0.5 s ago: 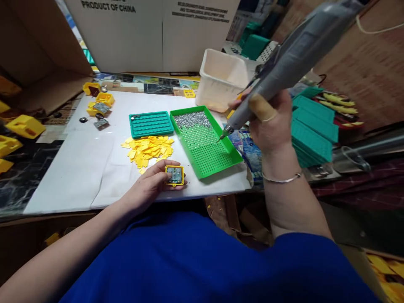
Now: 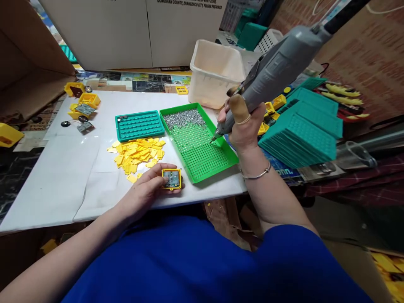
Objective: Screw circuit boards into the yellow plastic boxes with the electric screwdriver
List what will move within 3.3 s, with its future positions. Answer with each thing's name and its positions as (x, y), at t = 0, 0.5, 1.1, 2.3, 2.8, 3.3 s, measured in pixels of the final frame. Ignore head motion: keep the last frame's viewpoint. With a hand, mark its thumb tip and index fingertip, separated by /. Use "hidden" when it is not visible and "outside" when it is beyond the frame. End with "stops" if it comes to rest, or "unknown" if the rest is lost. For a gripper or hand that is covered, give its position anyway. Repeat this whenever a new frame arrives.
yellow plastic box with circuit board: (171, 179) (171, 179) (171, 178) (172, 180) (173, 181) (126, 195)
grey electric screwdriver: hidden hidden (290, 69) hidden (242, 103) (234, 93)
left hand: (172, 177)/(175, 170) (172, 177)/(175, 169) (170, 180)/(175, 169) (172, 182)/(176, 169) (172, 183)/(174, 171) (128, 191)/(135, 184)

